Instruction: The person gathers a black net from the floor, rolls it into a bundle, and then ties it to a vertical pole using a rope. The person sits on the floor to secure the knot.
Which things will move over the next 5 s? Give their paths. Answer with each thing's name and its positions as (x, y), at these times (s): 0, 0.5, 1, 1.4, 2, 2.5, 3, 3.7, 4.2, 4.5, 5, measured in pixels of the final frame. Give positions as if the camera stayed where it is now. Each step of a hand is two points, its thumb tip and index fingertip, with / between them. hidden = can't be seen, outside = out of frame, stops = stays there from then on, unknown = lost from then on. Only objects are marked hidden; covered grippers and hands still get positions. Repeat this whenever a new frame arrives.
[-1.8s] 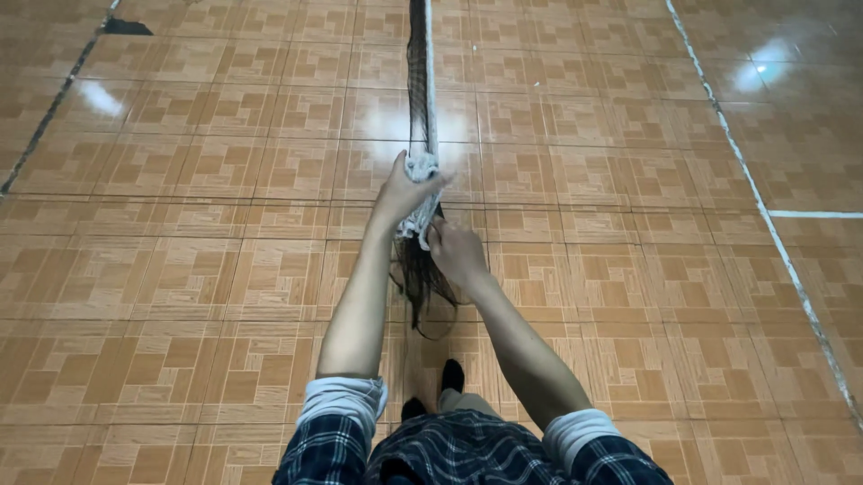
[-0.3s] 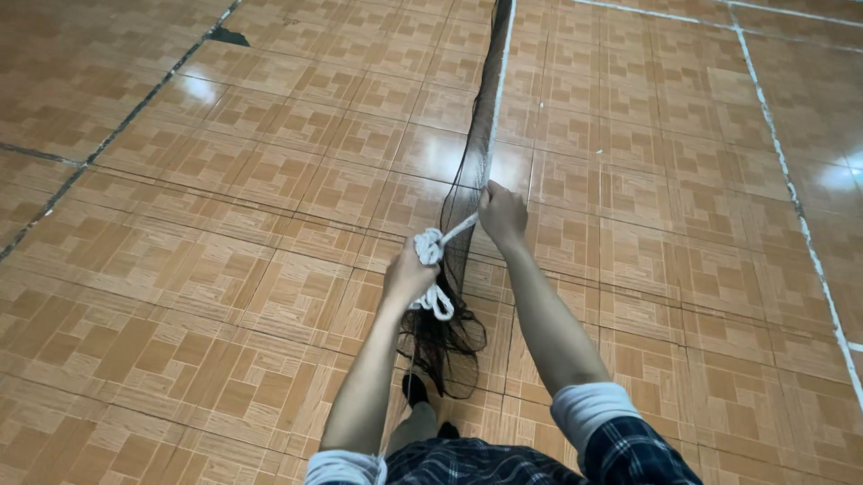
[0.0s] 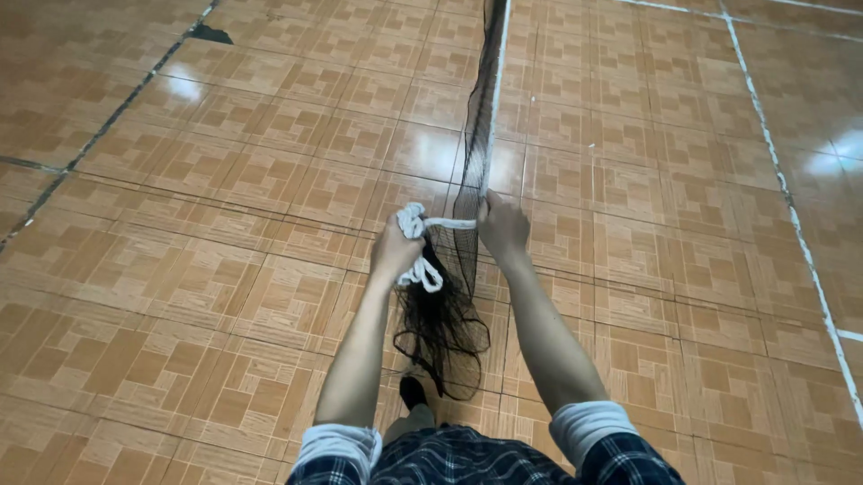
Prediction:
black net with white edge band: (423, 267) (434, 213) (442, 201) (441, 209) (455, 215) (434, 197) (437, 151) (469, 110) (475, 126) (484, 130) (466, 129)
left hand: (423, 240)/(412, 223) (433, 181)/(419, 166) (461, 165)/(429, 149) (464, 189)/(454, 171) (461, 183)/(446, 161) (440, 166)/(427, 150) (438, 127)/(420, 111) (485, 84)/(466, 72) (491, 103)/(470, 80) (487, 105)/(469, 88) (471, 96)/(455, 78)
right hand: (486, 204)/(483, 196) (472, 199)/(469, 205) (460, 202)/(456, 199) (451, 210)/(448, 211) (462, 122)/(473, 126) (472, 112)/(469, 115) (479, 111)/(478, 118) (481, 113)/(474, 123) (483, 127)/(478, 134) (495, 70)/(495, 86) (483, 43)/(483, 49)

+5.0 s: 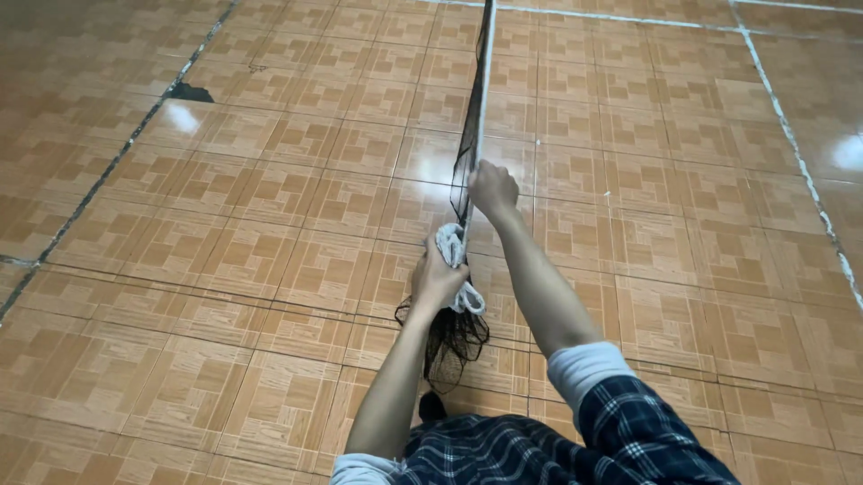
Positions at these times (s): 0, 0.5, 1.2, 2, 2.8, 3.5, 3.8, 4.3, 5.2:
black net with white edge band: (462, 291) (439, 274) (447, 183) (476, 175) (482, 179) (455, 167) (441, 137) (450, 95) (457, 107)
left hand: (465, 268)/(445, 236) (437, 246)/(420, 218) (443, 153)/(415, 126) (512, 137)/(469, 117) (486, 151)/(466, 125) (461, 137)/(442, 119) (451, 103)/(432, 86) (454, 71)/(434, 50) (473, 79)/(453, 63)
right hand: (478, 174)/(479, 175) (479, 168)/(480, 170) (480, 184)/(480, 178) (488, 186)/(482, 185) (490, 96)/(496, 103) (489, 90)/(488, 91) (484, 96)/(484, 98) (470, 93)/(467, 99) (471, 94)/(470, 106)

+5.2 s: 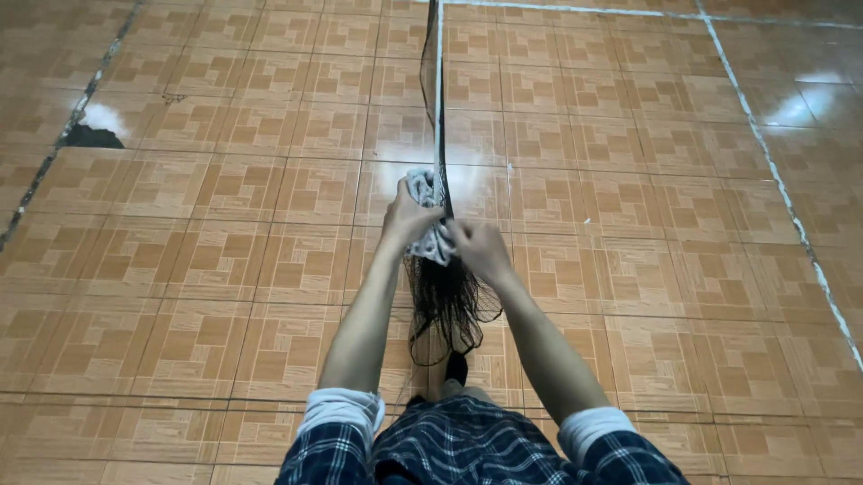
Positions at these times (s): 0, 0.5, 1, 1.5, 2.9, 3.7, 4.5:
black net with white edge band: (431, 244) (447, 245) (436, 228) (426, 163) (445, 139) (425, 137) (423, 55)
left hand: (449, 212)/(419, 179) (454, 212)/(422, 178) (437, 193)/(410, 172) (431, 126)/(402, 103) (453, 107)/(423, 80) (425, 103)/(399, 81) (421, 26)/(392, 5)
right hand: (449, 231)/(448, 239) (437, 120)/(445, 117) (467, 123)/(468, 125) (467, 125)/(463, 121) (461, 74)/(460, 87) (441, 34)/(442, 42) (450, 43)/(446, 47)

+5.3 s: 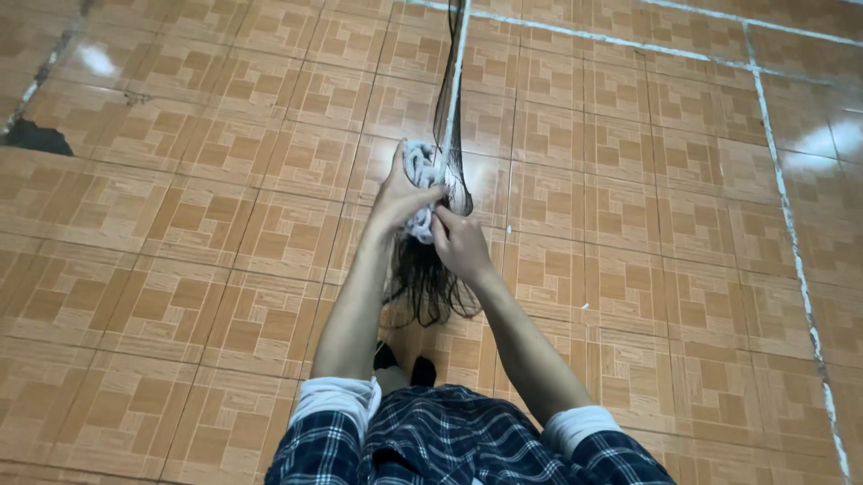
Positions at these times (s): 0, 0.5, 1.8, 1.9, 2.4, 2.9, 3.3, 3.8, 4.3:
black net with white edge band: (422, 222) (433, 224) (380, 116) (384, 100) (399, 102) (412, 111) (420, 118) (424, 121) (419, 79)
left hand: (453, 189)/(409, 140) (441, 198)/(404, 147) (386, 83)/(353, 43) (390, 68)/(358, 28) (416, 57)/(385, 37) (435, 81)/(409, 43) (431, 84)/(400, 47) (432, 84)/(398, 53) (426, 40)/(392, 13)
right hand: (432, 220)/(427, 222) (450, 124)/(450, 127) (431, 101)/(429, 93) (421, 97)/(418, 89) (413, 99)/(407, 91) (425, 106)/(420, 106) (436, 8)/(446, 22) (446, 6)/(448, 18) (470, 10)/(470, 24)

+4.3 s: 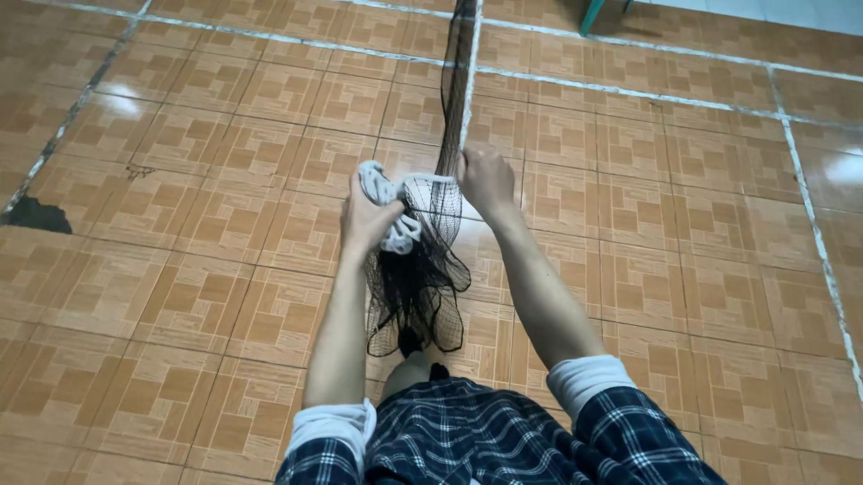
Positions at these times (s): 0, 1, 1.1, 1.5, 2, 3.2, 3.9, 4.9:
black net with white edge band: (402, 234) (419, 158) (418, 160) (427, 170) (426, 171) (418, 71) (450, 53) (454, 77)
left hand: (406, 206)/(369, 168) (448, 110)/(407, 86) (454, 123)/(410, 88) (438, 143)/(416, 97) (430, 138)/(407, 96) (424, 37)/outside (479, 3)/outside (461, 43)/(431, 11)
right hand: (460, 155)/(461, 165) (441, 160)/(441, 172) (434, 162)/(439, 175) (447, 154)/(444, 164) (431, 40)/(448, 44) (455, 60)/(451, 56) (462, 63)/(458, 70) outside

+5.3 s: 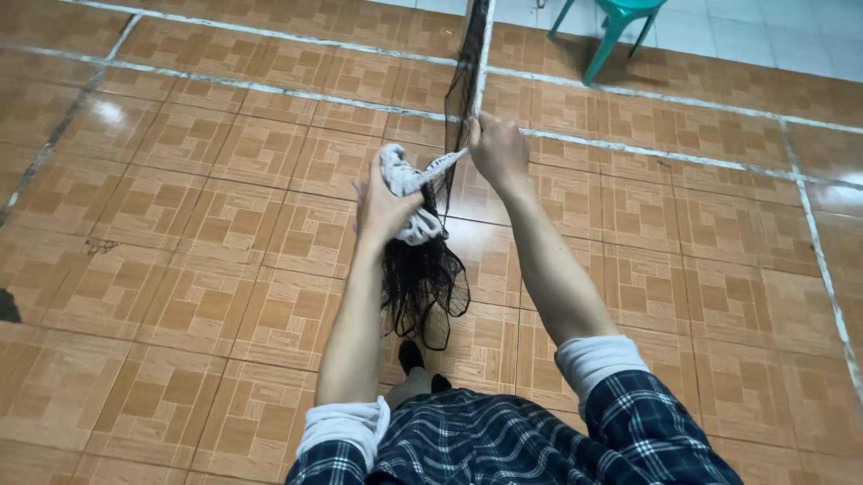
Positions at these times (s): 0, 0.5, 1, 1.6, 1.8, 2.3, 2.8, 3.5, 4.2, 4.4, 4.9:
black net with white edge band: (419, 226) (411, 162) (431, 132) (432, 138) (439, 147) (442, 150) (451, 147) (455, 75) (473, 33) (473, 35) (483, 50)
left hand: (422, 194)/(382, 149) (414, 129)/(381, 83) (447, 100)/(416, 54) (465, 96)/(423, 64) (473, 119)/(434, 66) (447, 122)/(418, 77) (460, 111)/(426, 72) (465, 34)/outside outside outside (497, 27)/outside
right hand: (471, 121)/(474, 135) (471, 133)/(471, 143) (451, 128)/(451, 150) (450, 141)/(454, 154) (450, 147)/(456, 156) (458, 44)/(470, 49) (478, 18)/(476, 16) (514, 31)/(506, 28) (493, 32)/(485, 15) (493, 36)/(483, 20) (502, 43)/(487, 44)

